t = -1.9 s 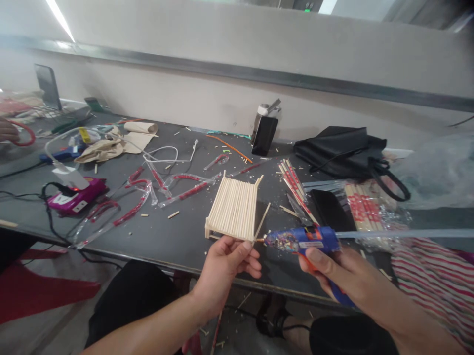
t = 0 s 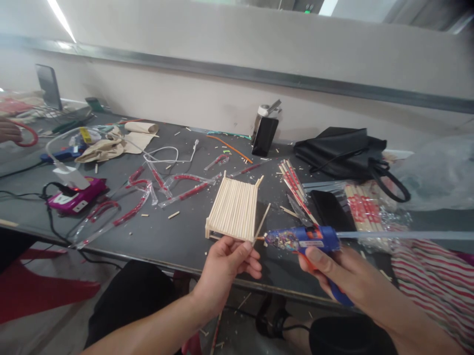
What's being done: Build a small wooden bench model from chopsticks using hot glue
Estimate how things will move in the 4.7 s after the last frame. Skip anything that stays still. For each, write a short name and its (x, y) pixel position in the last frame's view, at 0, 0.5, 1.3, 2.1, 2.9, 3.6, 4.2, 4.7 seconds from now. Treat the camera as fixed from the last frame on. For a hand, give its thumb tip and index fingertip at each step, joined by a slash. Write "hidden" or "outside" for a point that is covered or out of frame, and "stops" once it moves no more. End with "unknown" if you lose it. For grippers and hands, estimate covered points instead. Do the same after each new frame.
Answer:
blue hot glue gun: (313, 241) (313, 241) (311, 238) (315, 240) (312, 238) (313, 233) (314, 228) (314, 228)
short chopstick piece: hidden hidden hidden hidden (268, 238) (274, 236) (280, 234) (270, 234)
right hand: (303, 247)/(303, 269) (303, 247)/(302, 269) (301, 244)/(300, 267) (304, 245)/(301, 265) (308, 248)/(322, 243) (266, 231)/(277, 237) (279, 228)/(282, 232) (266, 230)/(267, 228)

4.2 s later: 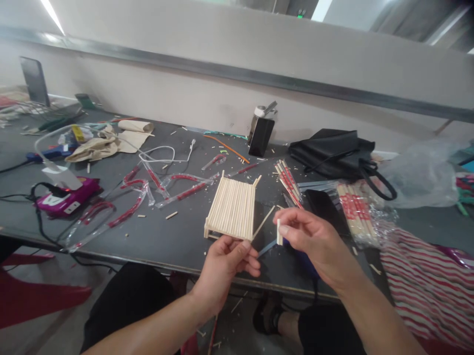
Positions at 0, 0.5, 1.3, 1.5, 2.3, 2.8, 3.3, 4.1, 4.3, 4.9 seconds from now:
short chopstick piece: (279, 233) (270, 232) (257, 235) (257, 233) (259, 232) (256, 231) stops
right hand: (278, 226)/(281, 231) (266, 228)/(266, 227) (255, 231)/(255, 232) (254, 232)/(254, 232) (255, 229)/(257, 231) (252, 231)/(254, 232) (251, 231)/(252, 233) (256, 232)/(253, 230) (253, 235)/(251, 234) (253, 232)/(253, 239)

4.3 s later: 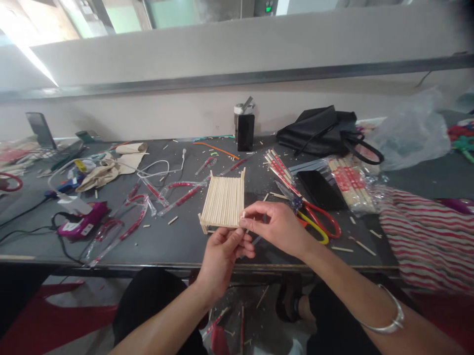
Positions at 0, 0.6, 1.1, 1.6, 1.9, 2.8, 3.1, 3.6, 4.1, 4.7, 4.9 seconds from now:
left hand: (246, 229)/(245, 233) (245, 229)/(245, 232) (244, 229)/(244, 232) (245, 229)/(245, 232) (245, 229)/(244, 233) (244, 230)/(245, 232) (244, 229)/(245, 232) (245, 229)/(244, 233) (245, 229)/(245, 232) (243, 229)/(243, 235) (234, 228)/(234, 234)
right hand: (242, 222)/(240, 222) (242, 219)/(242, 225) (242, 220)/(243, 225) (243, 220)/(242, 224) (246, 217)/(243, 217) (243, 220)/(243, 226) (242, 221)/(242, 224) (247, 216)/(244, 217) (243, 219)/(242, 222) (257, 203)/(255, 204) (263, 202)/(260, 206)

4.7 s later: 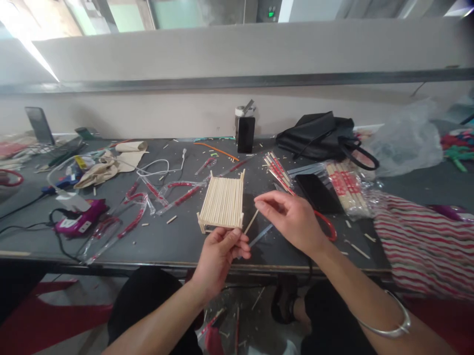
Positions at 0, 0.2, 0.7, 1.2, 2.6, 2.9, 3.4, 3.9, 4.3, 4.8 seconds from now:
wooden chopstick bench model: (222, 202) (218, 201) (209, 199) (209, 201) (212, 202) (223, 203) (223, 205) (231, 206) (227, 203) (229, 202)
short chopstick piece: (241, 220) (232, 220) (211, 219) (214, 223) (206, 224) (195, 217) (195, 217) (211, 221) (221, 224) (228, 225)
left hand: (242, 230)/(242, 235) (233, 228)/(233, 235) (212, 228)/(211, 235) (209, 225)/(215, 235) (201, 223)/(204, 235) (194, 216)/(195, 226) (198, 220)/(192, 218) (207, 230)/(207, 227) (221, 232)/(220, 237) (227, 231)/(233, 237)
right hand: (256, 204)/(254, 205) (262, 204)/(259, 207) (234, 228)/(231, 228) (219, 230)/(219, 230) (245, 206)/(243, 180) (249, 213)/(252, 193) (249, 217)/(253, 197) (262, 204)/(269, 185) (258, 207)/(256, 199) (227, 232)/(225, 221)

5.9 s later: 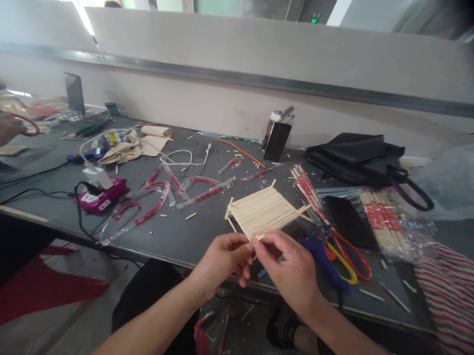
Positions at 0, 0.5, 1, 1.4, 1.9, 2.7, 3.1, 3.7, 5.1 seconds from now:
short chopstick piece: (258, 239) (259, 238) (259, 238) (260, 240) (259, 239) (258, 237) (258, 237) (259, 239) (229, 226)
left hand: (261, 245)/(258, 252) (261, 245)/(258, 251) (261, 243)/(259, 252) (261, 246)/(258, 254) (260, 245)/(258, 254) (260, 246)/(257, 253) (261, 245)/(258, 253) (258, 246)/(256, 253) (222, 221)/(216, 226)
right hand: (257, 240)/(256, 247) (257, 241)/(257, 248) (256, 241)/(257, 250) (258, 247)/(262, 237) (256, 243)/(258, 248) (257, 240)/(259, 248) (255, 240)/(259, 249) (267, 243)/(268, 238) (325, 217)/(329, 242)

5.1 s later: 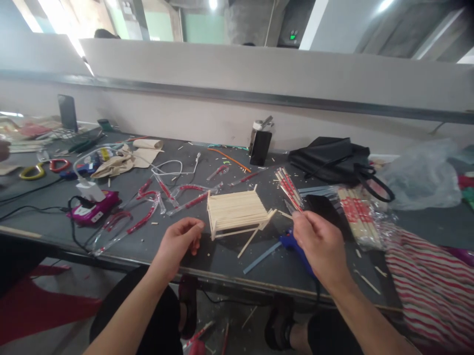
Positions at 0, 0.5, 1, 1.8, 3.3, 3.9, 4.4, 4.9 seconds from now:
wooden chopstick bench model: (237, 211) (237, 212) (218, 216) (217, 215) (219, 215) (225, 220) (235, 220) (238, 221)
short chopstick piece: (214, 229) (211, 223) (184, 208) (185, 199) (187, 202) (192, 211) (202, 222) (209, 229)
left hand: (207, 224)/(203, 230) (228, 249)/(228, 240) (232, 253)/(231, 245) (223, 251)/(224, 258) (231, 249)/(229, 261) (186, 234)/(183, 220) (205, 234)/(208, 221) (213, 248)/(211, 222)
right hand: (294, 213)/(300, 235) (273, 225)/(264, 225) (243, 256)/(231, 246) (240, 246)/(233, 238) (266, 215)/(263, 210) (273, 257)/(270, 242) (261, 242)/(258, 233) (266, 237)/(263, 232)

